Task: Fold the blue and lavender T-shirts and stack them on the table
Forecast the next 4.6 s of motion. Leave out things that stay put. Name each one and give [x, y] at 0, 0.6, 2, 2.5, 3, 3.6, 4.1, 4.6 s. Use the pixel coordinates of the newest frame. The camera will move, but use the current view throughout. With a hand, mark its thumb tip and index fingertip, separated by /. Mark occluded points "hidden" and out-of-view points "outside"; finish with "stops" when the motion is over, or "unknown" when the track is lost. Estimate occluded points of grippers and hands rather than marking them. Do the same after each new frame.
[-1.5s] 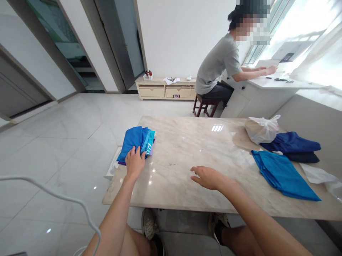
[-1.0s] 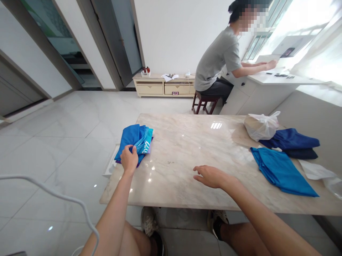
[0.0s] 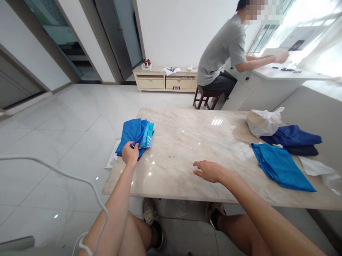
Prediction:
blue Yantai Marathon T-shirt: [133, 134] [176, 145] [188, 171] [187, 174] [188, 169] [188, 160] [182, 165] [188, 159]
left hand: [137, 144]/[135, 144] [176, 150]/[171, 152] [190, 156]/[188, 153] [186, 151]/[190, 154] [175, 145]/[179, 149] [158, 136]/[160, 142] [171, 140]/[173, 146] [180, 147]/[176, 150]
right hand: [193, 172]/[193, 168] [189, 158]/[186, 143] [195, 139]/[195, 153] [184, 153]/[186, 147] [196, 141]/[197, 149] [222, 131]/[220, 133] [186, 162]/[186, 162] [206, 134]/[208, 144]

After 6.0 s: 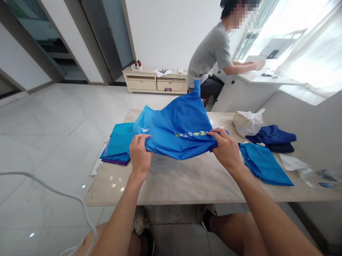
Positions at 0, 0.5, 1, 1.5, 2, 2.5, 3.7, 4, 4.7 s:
blue Yantai Marathon T-shirt: [179, 128] [177, 145] [182, 154] [170, 150] [165, 153] [166, 153] [174, 160] [176, 164] [171, 151]
left hand: [144, 147]/[150, 137] [138, 160]/[144, 159] [152, 166]/[156, 160] [175, 154]/[175, 156] [160, 143]/[159, 147] [175, 157]/[175, 158] [178, 163]/[175, 163] [173, 178]/[164, 177] unknown
right hand: [217, 144]/[206, 132] [218, 160]/[209, 157] [209, 157]/[205, 157] [174, 159]/[173, 150] [186, 149]/[182, 150] [184, 153]/[178, 148] [199, 136]/[194, 136] [193, 148]/[190, 145] [212, 132]/[208, 134]

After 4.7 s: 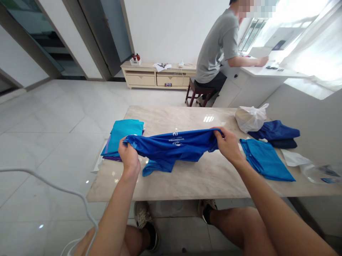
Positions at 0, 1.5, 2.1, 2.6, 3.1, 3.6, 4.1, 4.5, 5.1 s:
blue Yantai Marathon T-shirt: [172, 148] [176, 174] [182, 192] [206, 221] outside outside [237, 253] [216, 231] [195, 169]
right hand: [214, 128]/[210, 131] [193, 157]/[193, 151] [210, 189]/[207, 182] [293, 214]/[283, 202] outside outside outside [335, 184]/[305, 174] [253, 120]/[245, 117]

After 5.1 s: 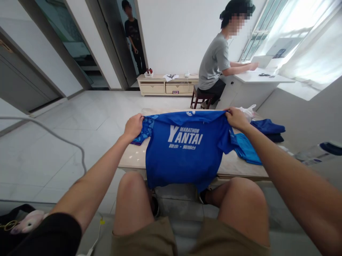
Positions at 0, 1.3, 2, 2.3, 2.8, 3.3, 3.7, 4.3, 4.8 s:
blue Yantai Marathon T-shirt: [185, 146] [185, 138] [185, 142] [187, 154] [188, 155] [187, 149] [188, 148] [186, 148] [184, 151]
left hand: [142, 119]/[144, 120] [172, 121]/[168, 117] [171, 141]/[167, 134] [170, 156]/[165, 155] [173, 141]/[171, 135] [175, 120]/[173, 116] [179, 127]/[179, 121] [173, 157]/[168, 157] [181, 146]/[181, 148]
right hand: [225, 113]/[222, 112] [193, 120]/[198, 117] [194, 137]/[198, 132] [198, 149]/[201, 144] [196, 140]/[201, 135] [194, 119]/[198, 117] [197, 124]/[200, 120] [206, 158]/[207, 156] [223, 136]/[228, 137]

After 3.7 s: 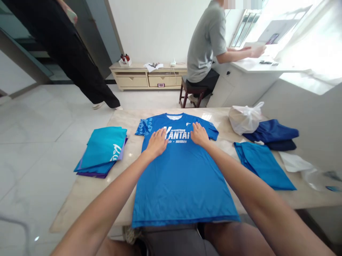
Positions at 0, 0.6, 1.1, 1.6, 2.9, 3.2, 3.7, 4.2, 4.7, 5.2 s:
blue Yantai Marathon T-shirt: [181, 167] [179, 175] [176, 167] [179, 166] [170, 167] [171, 165] [171, 167] [173, 168] [181, 169] [178, 168]
left hand: [167, 139]/[166, 129] [159, 197]/[152, 194] [172, 176]/[171, 176] [167, 172]/[168, 172] [144, 146]/[139, 141] [143, 146]/[138, 142] [147, 141]/[143, 138] [150, 141]/[145, 136] [177, 149]/[177, 141] [170, 138]/[169, 131]
right hand: [191, 131]/[193, 124] [209, 187]/[209, 181] [226, 146]/[232, 147] [221, 131]/[222, 132] [198, 161]/[195, 162] [204, 160]/[203, 161] [200, 164]/[200, 164] [196, 164]/[197, 164] [196, 169]/[197, 165] [196, 170]/[197, 167]

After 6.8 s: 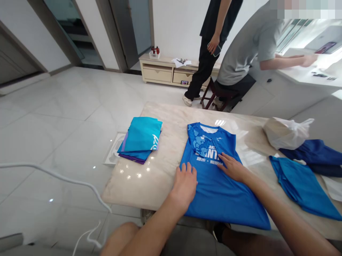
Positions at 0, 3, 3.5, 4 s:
blue Yantai Marathon T-shirt: [215, 174] [213, 182] [210, 185] [207, 183]
left hand: [197, 180]/[196, 168] [201, 177]/[198, 177] [189, 163]/[189, 159] [184, 160]/[181, 149]
right hand: [219, 164]/[218, 155] [229, 185]/[227, 186] [232, 165]/[228, 161] [226, 157]/[230, 152]

